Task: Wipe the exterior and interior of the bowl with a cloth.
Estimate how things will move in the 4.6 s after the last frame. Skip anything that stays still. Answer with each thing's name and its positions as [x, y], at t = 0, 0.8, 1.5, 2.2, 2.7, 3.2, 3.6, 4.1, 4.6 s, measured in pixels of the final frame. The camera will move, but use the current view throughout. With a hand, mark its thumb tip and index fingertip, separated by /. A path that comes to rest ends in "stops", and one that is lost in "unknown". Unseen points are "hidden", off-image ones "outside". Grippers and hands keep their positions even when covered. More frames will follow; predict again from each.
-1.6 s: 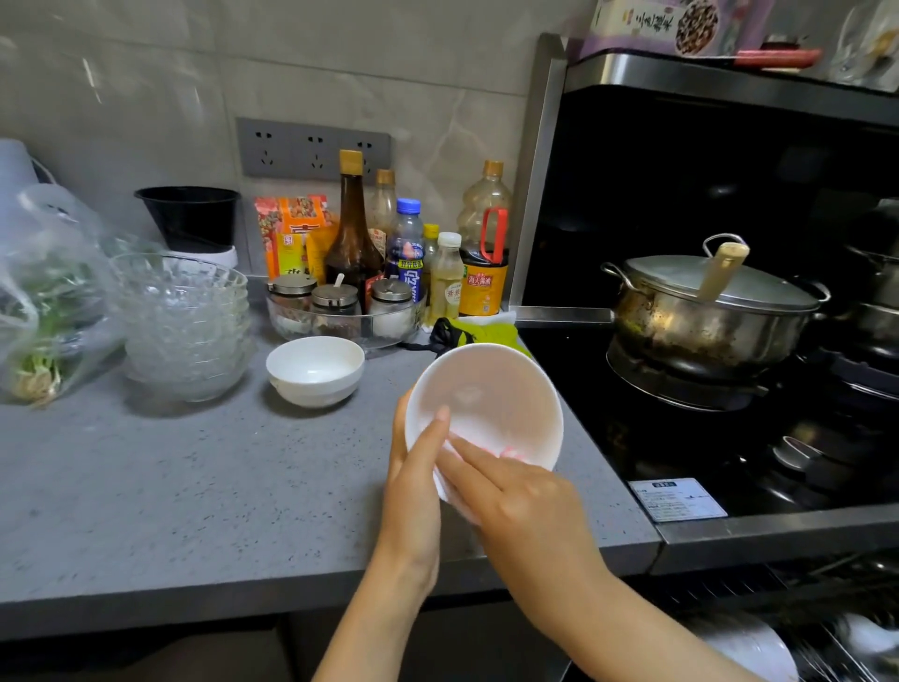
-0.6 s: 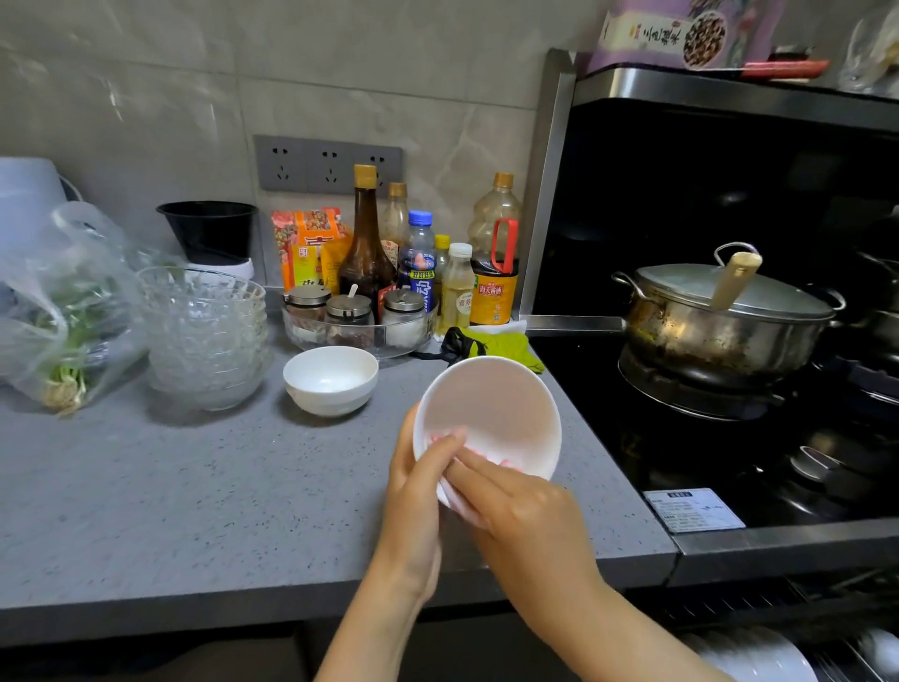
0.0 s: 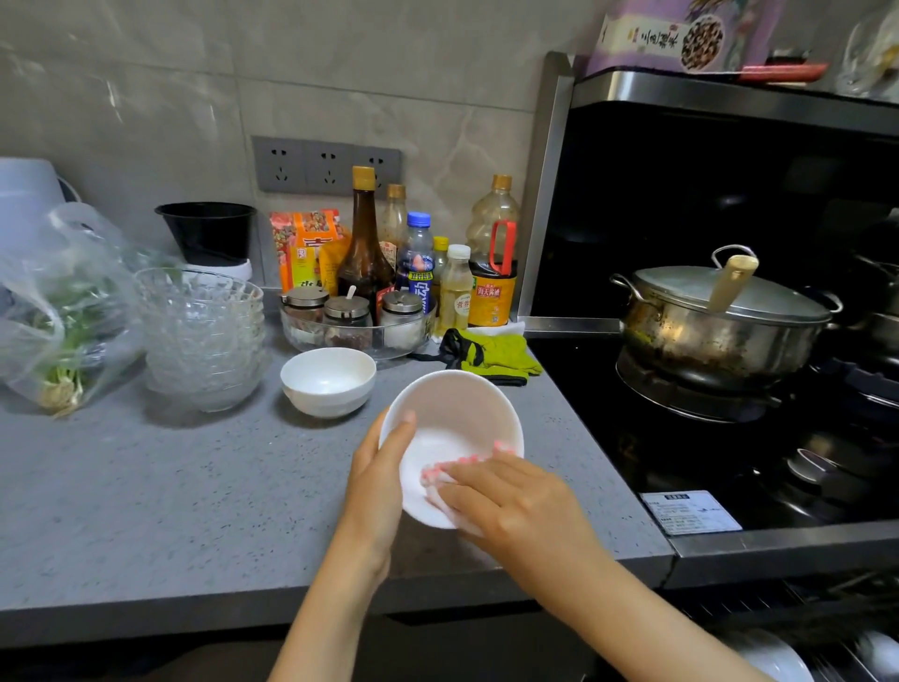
white bowl with speckled floral pattern: [452, 447] [475, 442] [467, 448] [479, 433] [481, 521] [484, 472] [479, 473] [474, 447] [467, 417]
pink and white striped cloth: [449, 474] [455, 471] [461, 468] [482, 482] [496, 491] [464, 464] [474, 497] [474, 468] [541, 425]
left hand: [413, 412]/[428, 397] [435, 420]/[444, 390] [436, 406]/[450, 386] [454, 424]/[456, 401] [462, 457]/[484, 457] [450, 437]/[468, 428] [435, 436]/[451, 421] [431, 407]/[451, 395] [396, 370]/[468, 388]
right hand: [444, 479]/[437, 476] [440, 502]/[422, 476] [474, 471]/[454, 476] [441, 480]/[418, 461] [526, 507]/[487, 488] [436, 559]/[447, 486] [480, 585]/[448, 526] [470, 520]/[477, 477] [451, 446]/[462, 431]

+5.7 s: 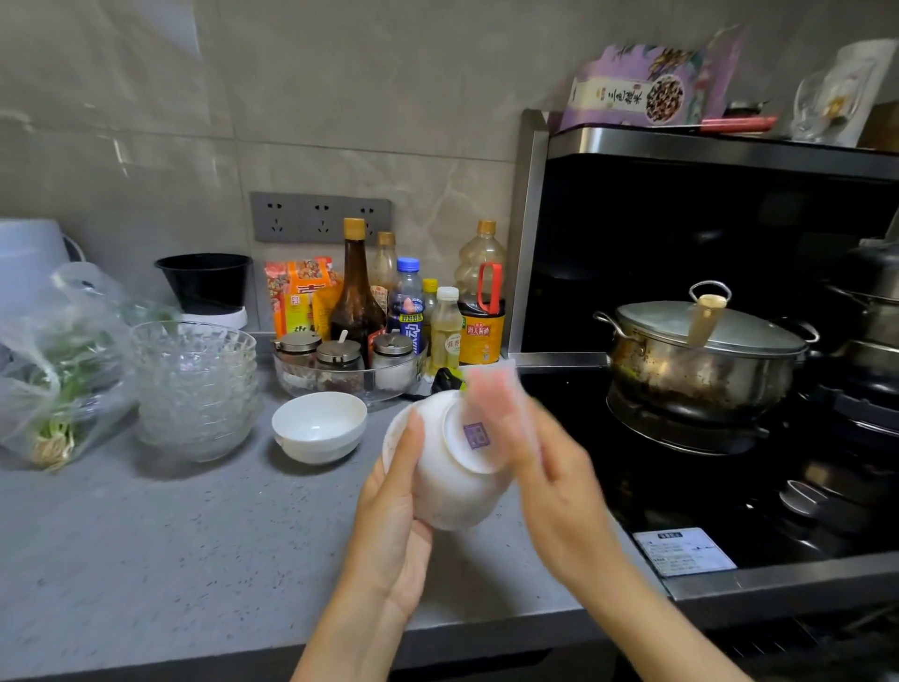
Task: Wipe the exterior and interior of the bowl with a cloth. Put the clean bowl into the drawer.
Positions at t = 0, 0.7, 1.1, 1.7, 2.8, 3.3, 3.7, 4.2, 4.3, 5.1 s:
white bowl with speckled floral pattern: [449, 461] [421, 454] [440, 450] [472, 501] outside outside outside outside outside outside
pink and white striped cloth: [496, 404] [472, 449] [485, 448] [558, 534] [565, 537] stops
left hand: [418, 416]/[440, 401] [394, 416]/[420, 403] [403, 411]/[431, 402] [436, 464]/[444, 444] outside outside/[809, 681] outside outside outside outside
right hand: [505, 407]/[471, 371] [475, 493]/[455, 438] [495, 475]/[478, 423] [558, 557]/[549, 505] outside outside/[882, 663] [861, 674]/[846, 674] outside outside outside

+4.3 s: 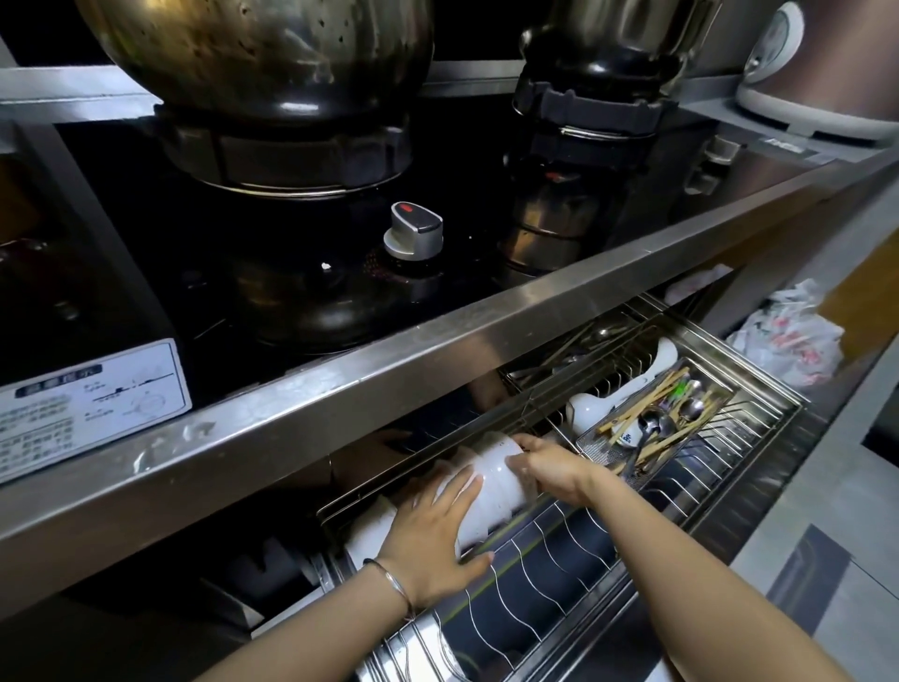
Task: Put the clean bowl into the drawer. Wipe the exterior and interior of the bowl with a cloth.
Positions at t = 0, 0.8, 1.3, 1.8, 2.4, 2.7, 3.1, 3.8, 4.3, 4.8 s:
left hand: [493, 552]/[482, 465] [541, 533]/[526, 440] unknown
right hand: [506, 464]/[497, 449] [570, 422]/[555, 404] [97, 495]/[19, 346] outside unknown

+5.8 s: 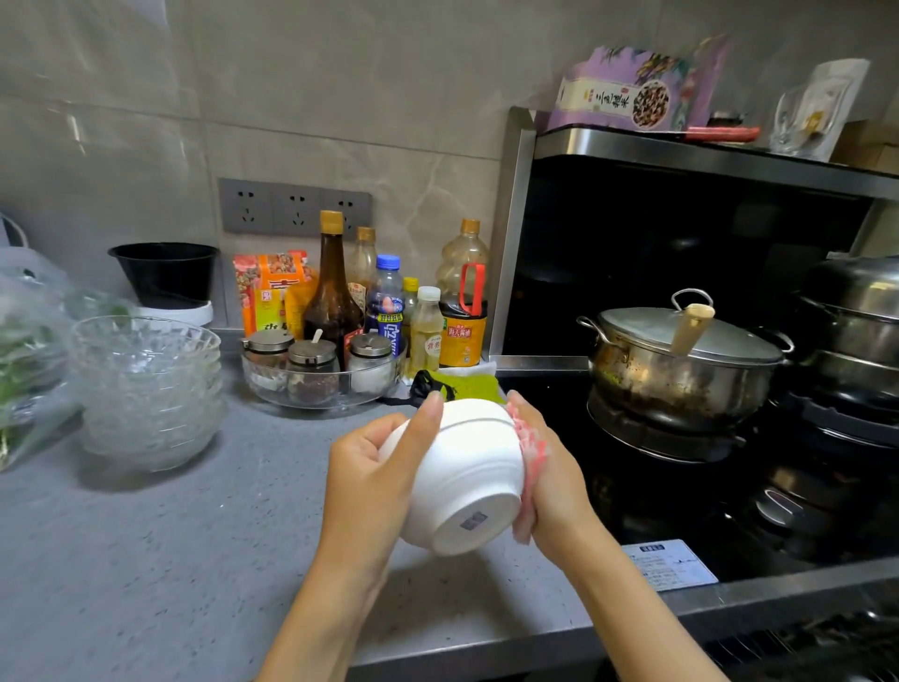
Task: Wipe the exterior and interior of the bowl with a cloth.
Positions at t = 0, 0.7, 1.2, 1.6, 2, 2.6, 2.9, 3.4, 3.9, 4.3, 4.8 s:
pink and white striped cloth: [530, 457] [479, 453] [435, 433] [540, 478] [510, 480] [493, 454] [450, 478] [536, 490] [497, 474] [439, 499] [440, 500]
white bowl with silver swirl pattern: [461, 475] [451, 474] [458, 479] [465, 483] [465, 507] [455, 484] [438, 480] [457, 509] [459, 520] [429, 508] [430, 514]
left hand: [449, 408]/[445, 445] [409, 376]/[421, 465] [404, 392]/[459, 464] [438, 409]/[465, 438] [468, 399]/[432, 481] [399, 392]/[428, 475] [421, 395]/[454, 492] [436, 438]/[439, 474] [443, 399]/[406, 505] [402, 402]/[432, 512] [420, 419]/[451, 516]
right hand: [505, 392]/[485, 426] [487, 405]/[450, 384] [450, 421]/[423, 393] [515, 399]/[490, 430] [483, 404]/[518, 480] [491, 404]/[451, 388] [452, 429]/[427, 403] [497, 411]/[492, 466] [494, 404]/[486, 492] [452, 449]/[428, 403] [457, 437]/[420, 420]

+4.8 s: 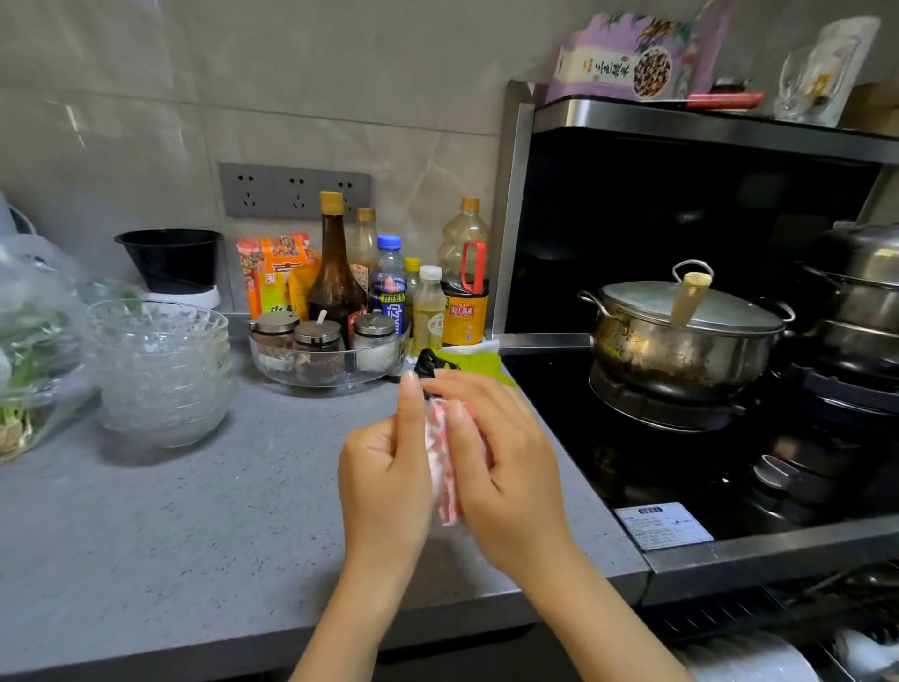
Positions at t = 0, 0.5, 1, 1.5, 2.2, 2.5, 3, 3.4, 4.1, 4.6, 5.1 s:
pink and white striped cloth: [442, 461] [532, 464] [486, 432] [486, 430] [555, 458] [516, 460] [435, 450] [446, 453] [528, 446] [503, 505] [468, 526]
white bowl with silver swirl pattern: [433, 471] [453, 473] [448, 467] [452, 454] [467, 460] [465, 484] hidden hidden [467, 445] [449, 479] [434, 484]
left hand: [421, 382]/[453, 473] [423, 378]/[436, 443] [411, 360]/[410, 449] [405, 380]/[418, 477] [399, 375]/[451, 437] [451, 361]/[418, 457] [414, 383]/[447, 475] [419, 371]/[456, 464] [400, 383]/[424, 397] [425, 456]/[437, 435] [392, 470]/[411, 428]
right hand: [457, 399]/[422, 386] [507, 386]/[531, 452] [495, 371]/[447, 404] [493, 376]/[452, 355] [522, 382]/[520, 427] [491, 375]/[512, 458] [450, 408]/[422, 376] [452, 401]/[422, 372] [536, 366]/[535, 456] [472, 428]/[504, 511] [448, 567]/[428, 520]

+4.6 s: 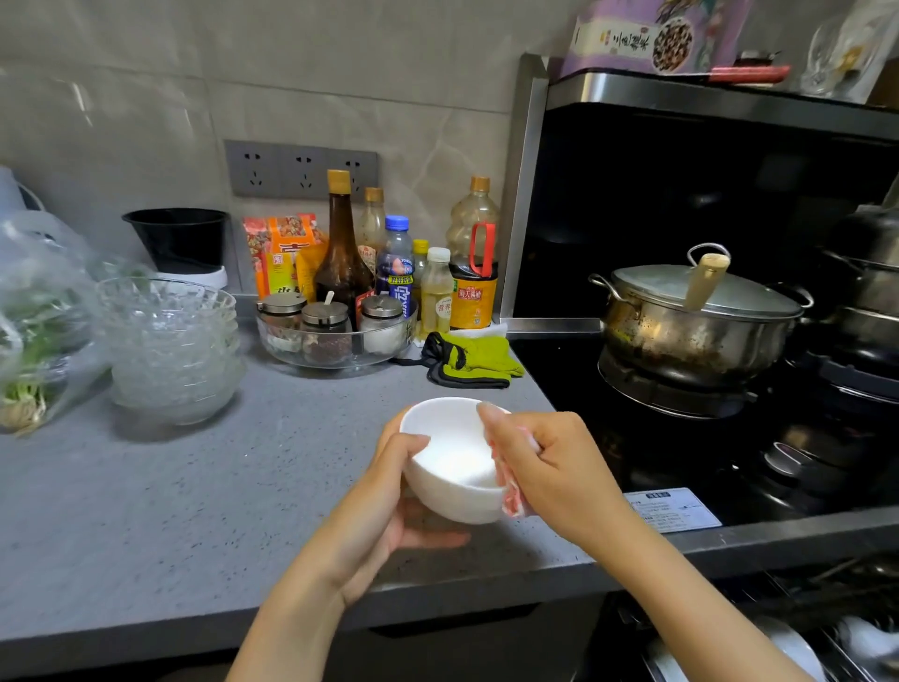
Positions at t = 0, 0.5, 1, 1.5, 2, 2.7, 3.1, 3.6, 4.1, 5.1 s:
pink and white striped cloth: [511, 485] [475, 506] [436, 516] [431, 506] [430, 495] [441, 478] [437, 485] [443, 489] stops
white bowl with silver swirl pattern: [457, 458] [441, 464] [447, 453] [460, 456] [447, 443] [443, 443] [439, 451] [445, 452] [448, 450] [439, 457]
left hand: [432, 436]/[445, 415] [399, 449]/[418, 408] [397, 423]/[414, 401] [411, 437]/[427, 418] [403, 407]/[416, 401] [404, 420]/[412, 402] [391, 412]/[407, 398] [399, 408]/[418, 394] [402, 408]/[416, 392] [397, 414]/[418, 402]
right hand: [480, 408]/[511, 491] [454, 545]/[434, 499] [420, 558]/[406, 499] [422, 511]/[417, 494] [426, 493]/[416, 484] [426, 482]/[424, 475] [425, 492]/[422, 480] [428, 494]/[425, 485] [429, 494]/[430, 491] [441, 495]/[434, 485]

